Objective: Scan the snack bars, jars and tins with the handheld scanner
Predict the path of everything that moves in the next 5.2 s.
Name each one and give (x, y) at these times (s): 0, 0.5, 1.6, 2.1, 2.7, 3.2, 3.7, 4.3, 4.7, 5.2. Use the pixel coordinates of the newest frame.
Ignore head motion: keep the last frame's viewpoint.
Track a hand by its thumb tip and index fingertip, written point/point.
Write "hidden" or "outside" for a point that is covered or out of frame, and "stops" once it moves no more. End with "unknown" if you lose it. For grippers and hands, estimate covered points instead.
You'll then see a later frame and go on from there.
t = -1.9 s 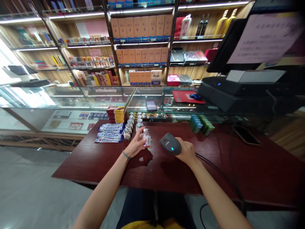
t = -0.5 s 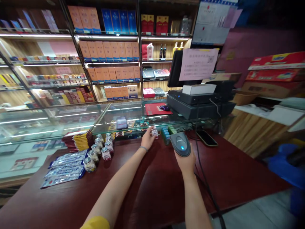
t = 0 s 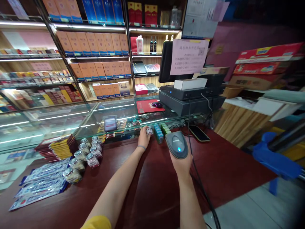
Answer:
gray handheld barcode scanner: (177, 145) (173, 144) (126, 169) (125, 171) (119, 184) (122, 179) (128, 170) (158, 148) (169, 143) (170, 144)
small clear jar with pink contents: (92, 160) (92, 160) (92, 160) (93, 161) (96, 164) (95, 169) (98, 167) (135, 142) (151, 137) (151, 134)
left hand: (151, 135)/(149, 127) (148, 136)/(142, 128) (98, 165)/(88, 152) (96, 165)/(94, 156) (90, 167)/(91, 154) (89, 170)/(90, 155) (94, 171)/(94, 155) (136, 146)/(132, 136) (151, 141)/(150, 132) (151, 139)/(151, 131)
right hand: (170, 147)/(179, 141) (168, 147)/(175, 142) (128, 172)/(127, 163) (127, 174)/(126, 166) (127, 182)/(121, 174) (129, 179)/(124, 169) (133, 173)/(131, 163) (158, 152)/(162, 144) (167, 148)/(172, 141) (167, 148)/(173, 142)

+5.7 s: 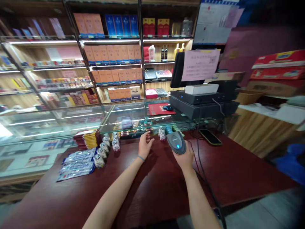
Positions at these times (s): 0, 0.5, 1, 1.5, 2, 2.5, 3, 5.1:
gray handheld barcode scanner: (176, 142) (157, 149) (145, 158) (145, 158) (140, 165) (140, 166) (146, 160) (184, 141)
small clear jar with pink contents: (116, 146) (116, 146) (116, 146) (115, 147) (120, 151) (120, 151) (117, 155) (165, 139)
left hand: (153, 139)/(150, 132) (118, 147)/(114, 141) (119, 150)/(113, 141) (118, 150)/(115, 143) (117, 150)/(116, 142) (118, 151)/(116, 142) (112, 149)/(118, 150) (167, 144)/(161, 134)
right hand: (173, 146)/(179, 142) (157, 152)/(160, 145) (148, 159)/(147, 153) (148, 160)/(147, 153) (147, 166)/(143, 156) (148, 168)/(142, 159) (150, 162)/(148, 154) (179, 144)/(188, 139)

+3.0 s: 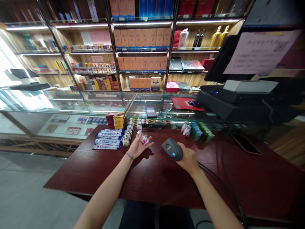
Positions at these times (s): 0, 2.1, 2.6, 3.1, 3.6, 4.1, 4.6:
gray handheld barcode scanner: (172, 149) (218, 141) (207, 140) (180, 143) (175, 146) (176, 145) (164, 154)
small clear jar with pink contents: (143, 139) (190, 135) stops
small clear jar with pink contents: (139, 127) (139, 127) (139, 127) (139, 127) (140, 126) (148, 129) (147, 135)
left hand: (140, 133)/(145, 135) (193, 140)/(188, 129) (160, 130)/(154, 124) (143, 132)/(137, 125) (145, 130)/(140, 121) (147, 129)/(141, 122) (145, 133)/(144, 127)
right hand: (176, 153)/(176, 144) (213, 143)/(225, 140) (202, 143)/(212, 139) (180, 146)/(184, 139) (176, 148)/(178, 140) (177, 150)/(180, 140) (172, 158)/(168, 148)

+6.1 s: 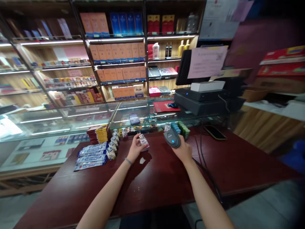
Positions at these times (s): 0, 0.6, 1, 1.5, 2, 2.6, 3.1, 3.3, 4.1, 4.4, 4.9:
gray handheld barcode scanner: (172, 139) (190, 134) (191, 134) (191, 134) (175, 136) (153, 148) (153, 148) (153, 149) (155, 150) (148, 157) (149, 157)
small clear jar with pink contents: (143, 141) (173, 140) stops
small clear jar with pink contents: (124, 132) (124, 132) (124, 132) (124, 132) (124, 132) (124, 132) (124, 132) (125, 132) (131, 143) stops
left hand: (147, 144)/(141, 134) (174, 145)/(173, 135) (175, 143)/(176, 134) (177, 143)/(171, 132) (145, 140)/(139, 133) (130, 144)/(123, 138) (131, 137)/(121, 129) (131, 135)/(122, 128) (129, 142)/(128, 136) stops
right hand: (172, 142)/(177, 136) (187, 138)/(194, 134) (188, 138)/(195, 134) (188, 138)/(195, 134) (174, 140)/(179, 134) (157, 150)/(155, 144) (157, 151)/(155, 144) (157, 151)/(155, 145) (158, 153)/(157, 145) (155, 160)/(151, 150) (155, 160)/(152, 151)

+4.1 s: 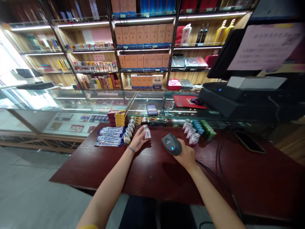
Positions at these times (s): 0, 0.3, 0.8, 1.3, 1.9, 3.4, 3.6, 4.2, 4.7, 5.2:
gray handheld barcode scanner: (172, 145) (163, 150) (165, 151) (181, 141) (224, 145) (182, 147) (169, 141) (163, 142) (164, 144) (157, 152)
small clear jar with pink contents: (147, 132) (146, 132) (147, 133) (150, 133) (184, 138) (198, 145) stops
small clear jar with yellow contents: (127, 138) (127, 138) (127, 138) (127, 138) (127, 138) hidden hidden (127, 135) (135, 135) (138, 139)
left hand: (146, 131)/(144, 125) (146, 132)/(144, 126) (147, 132)/(143, 125) (148, 132)/(147, 125) (186, 140)/(183, 131) (137, 130)/(134, 126) (125, 130)/(123, 126) (132, 139)/(125, 131) (133, 133)/(131, 127) (139, 136)/(137, 129)
right hand: (175, 149)/(175, 140) (170, 155)/(167, 144) (170, 154)/(168, 145) (184, 146)/(187, 138) (223, 150)/(231, 146) (188, 151)/(186, 143) (174, 146)/(172, 138) (167, 147)/(165, 142) (168, 147)/(165, 141) (164, 156)/(160, 149)

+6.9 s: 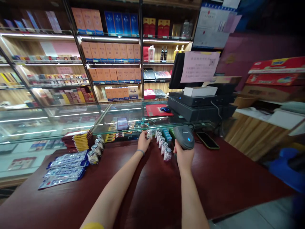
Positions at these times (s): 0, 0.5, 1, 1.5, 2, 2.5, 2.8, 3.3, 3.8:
gray handheld barcode scanner: hidden hidden (173, 141) (141, 156) (135, 160) (129, 168) (125, 176) (128, 170) (137, 158)
small clear jar with yellow contents: (93, 158) (93, 158) (93, 158) (93, 158) (93, 155) (103, 157) (103, 158) (99, 159) (105, 157)
left hand: (151, 139)/(149, 133) (152, 138)/(149, 132) (130, 141)/(126, 134) (97, 156)/(81, 149) (97, 159)/(91, 153) (101, 159)/(100, 146) (101, 158)/(100, 146) (101, 161)/(98, 147) (106, 159)/(103, 148)

